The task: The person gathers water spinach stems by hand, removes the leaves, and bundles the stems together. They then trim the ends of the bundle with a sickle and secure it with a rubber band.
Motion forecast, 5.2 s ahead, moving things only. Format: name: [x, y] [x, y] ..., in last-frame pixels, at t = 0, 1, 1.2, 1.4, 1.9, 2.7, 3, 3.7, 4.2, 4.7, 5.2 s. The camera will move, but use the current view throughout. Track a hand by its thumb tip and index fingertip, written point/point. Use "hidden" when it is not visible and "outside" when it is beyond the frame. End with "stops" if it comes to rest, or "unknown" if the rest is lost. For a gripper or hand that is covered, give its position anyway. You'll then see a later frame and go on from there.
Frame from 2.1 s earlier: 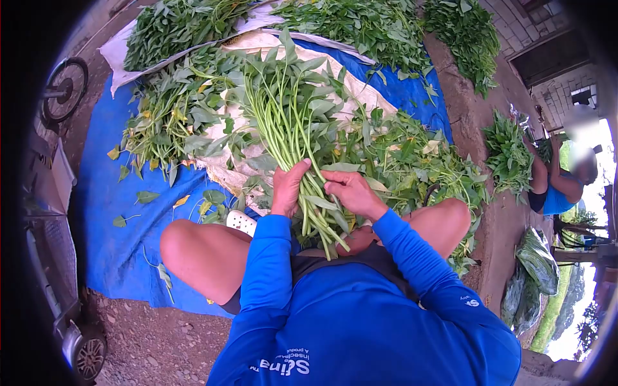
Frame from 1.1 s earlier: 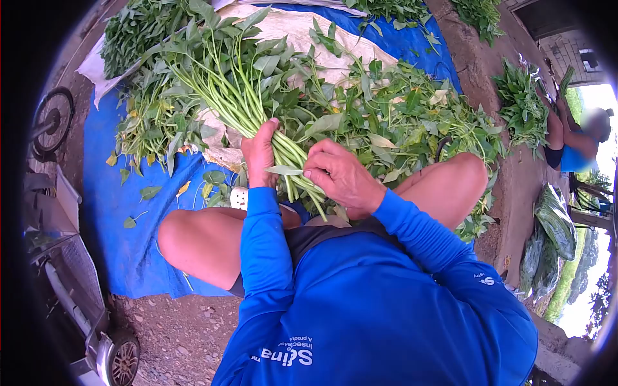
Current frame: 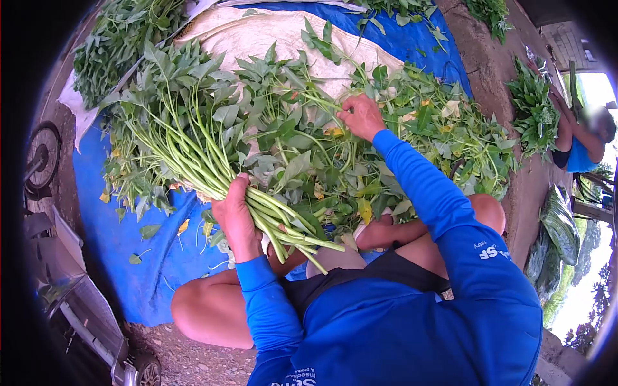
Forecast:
bunch of water spinach: [205, 166] [227, 172] [250, 171] [261, 173] [281, 175] [274, 175] [248, 172] [212, 183] [206, 173] [214, 165] [217, 177]
water spinach stem: [328, 104] [411, 116] [412, 122] [400, 100] [302, 179] hidden hidden hidden hidden hidden hidden
water spinach stem: hidden hidden hidden hidden hidden hidden hidden [314, 119] [314, 119] [311, 126] [318, 135]
left hand: [240, 177]/[241, 176] [266, 194]/[266, 188] [286, 193]/[285, 188] [294, 193]/[295, 190] [307, 191]/[313, 191] [309, 206]/[305, 195] [280, 193]/[281, 191] [246, 191]/[251, 191] [242, 184]/[247, 182] [250, 175]/[251, 175] [252, 189]/[256, 189]
right hand: [342, 113]/[349, 108] [416, 135]/[413, 128] [417, 143]/[414, 131] [411, 132]/[412, 115] [313, 201]/[314, 200] [303, 142]/[303, 147] [331, 129]/[331, 124] [344, 266]/[341, 263] [335, 131]/[336, 127] [330, 143]/[329, 145] [349, 162]/[334, 151]

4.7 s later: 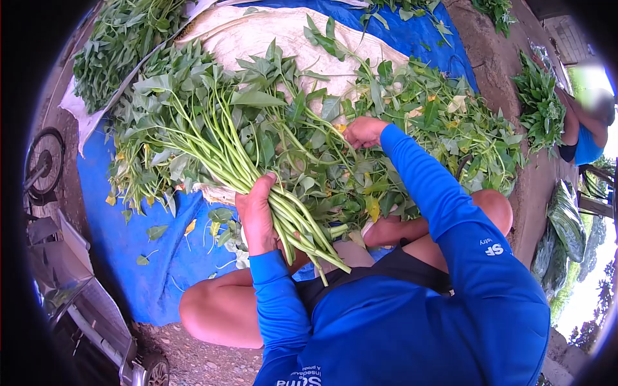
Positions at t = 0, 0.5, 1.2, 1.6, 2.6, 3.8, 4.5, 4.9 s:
bunch of water spinach: [230, 166] [233, 179] [269, 176] [283, 183] [271, 185] [255, 187] [225, 187] [196, 200]
water spinach stem: [323, 124] [335, 135] [294, 191] hidden hidden hidden hidden hidden
left hand: [267, 176]/[267, 175] [270, 189]/[273, 189] [292, 189]/[301, 187] [308, 191]/[308, 190] [301, 199]/[309, 193] [296, 199]/[277, 184] [265, 188]/[262, 181] [241, 201]/[239, 194]
right hand: [342, 140]/[342, 142] [366, 161]/[351, 150] [324, 219]/[315, 204] [322, 220]/[316, 207] [325, 219]/[319, 205] [349, 246]/[356, 237] [352, 232]/[348, 222] [428, 169]/[430, 162]

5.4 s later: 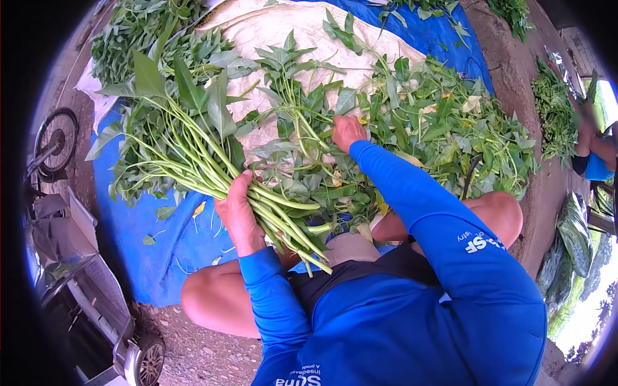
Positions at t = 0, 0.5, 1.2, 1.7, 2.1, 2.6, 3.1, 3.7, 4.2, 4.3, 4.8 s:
bunch of water spinach: [210, 172] [218, 156] [266, 158] [287, 161] [296, 166] [147, 197] [189, 167] [208, 169] [230, 169] [235, 168] [230, 164]
water spinach stem: [317, 114] [343, 65] [337, 78] [309, 175] hidden hidden hidden hidden hidden hidden hidden
water spinach stem: [297, 127] [297, 127] hidden hidden hidden [297, 127] [341, 83] [434, 50] [385, 45] [367, 48] [278, 111]
left hand: [245, 172]/[244, 172] [254, 162]/[254, 159] [299, 176]/[297, 171] [313, 177]/[318, 175] [325, 186]/[321, 183] [184, 188]/[187, 186] [222, 168]/[223, 164] [247, 181]/[248, 176] [272, 181]/[273, 179] [277, 185]/[275, 174] [267, 186]/[268, 163]
right hand: [336, 126]/[338, 125] [374, 75]/[371, 78] [374, 108]/[372, 84] [322, 183]/[320, 180] [326, 201]/[320, 196] [315, 170]/[314, 162] [356, 101]/[350, 105] [501, 133]/[485, 113] [425, 184]/[426, 158] [403, 191]/[403, 167] [331, 224]/[315, 203]

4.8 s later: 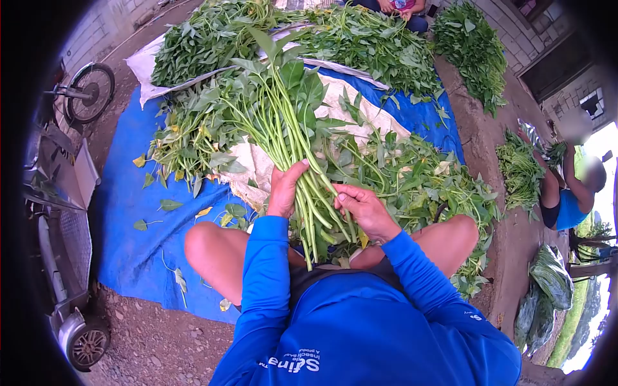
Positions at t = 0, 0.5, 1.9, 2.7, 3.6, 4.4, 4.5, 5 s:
bunch of water spinach: [287, 145] [286, 145] [267, 109] [313, 115] [292, 108] [310, 80] [343, 90] [328, 81]
left hand: [307, 162]/[308, 154] [309, 162]/[303, 149] [285, 130]/[290, 129] [331, 131]/[330, 133] [314, 122]/[317, 128] [338, 91]/[336, 95] [354, 92]/[352, 97] [343, 85]/[339, 91]
right hand: [340, 196]/[329, 186] [339, 203]/[330, 195] [421, 195]/[419, 187] [374, 220]/[376, 218] [374, 232]/[373, 226] [411, 228]/[433, 190] [375, 215]/[379, 200] [438, 271]/[423, 276]

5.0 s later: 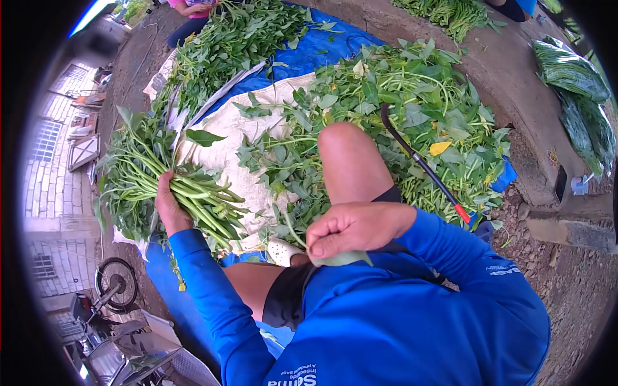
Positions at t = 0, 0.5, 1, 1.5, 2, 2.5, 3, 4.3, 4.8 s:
bunch of water spinach: [159, 181] [204, 110] [223, 98] [284, 84] [288, 228] [284, 252] [284, 248] [320, 237] [318, 249]
left hand: [168, 170]/[174, 172] [167, 149]/[167, 120] [181, 137]/[200, 109] [232, 102]/[238, 85] [285, 245]/[272, 223] [269, 257]/[246, 246] [280, 245]/[268, 236] [313, 221]/[310, 226] [320, 223]/[324, 223]
right hand: [315, 257]/[316, 265] [367, 158]/[363, 141] [346, 78]/[328, 30] outside [285, 227]/[282, 213] [305, 257]/[293, 237] [288, 262]/[261, 242] [312, 236]/[303, 216] [336, 258]/[323, 239]

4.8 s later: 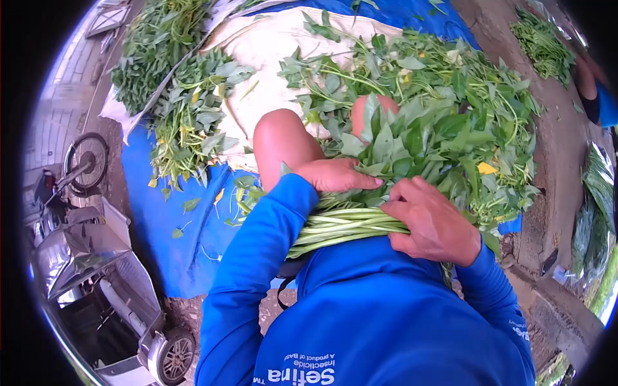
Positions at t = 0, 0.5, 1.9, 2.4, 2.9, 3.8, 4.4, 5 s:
bunch of water spinach: [367, 212] [353, 207] [376, 204] [379, 198] [393, 196] [366, 215] [324, 215] [355, 172]
left hand: [377, 183]/[371, 182] [385, 188]/[392, 184] [343, 181]/[353, 154] [362, 190]/[352, 147] [367, 189]/[360, 153] [342, 238]/[332, 204] [267, 238]/[264, 209] [279, 204]/[273, 161]
right hand: [399, 236]/[390, 208] [391, 230]/[376, 200] [331, 164]/[333, 147] [394, 185]/[353, 131] [425, 164]/[405, 135] [287, 193]/[302, 182] [320, 239]/[298, 200] [324, 190]/[315, 150]

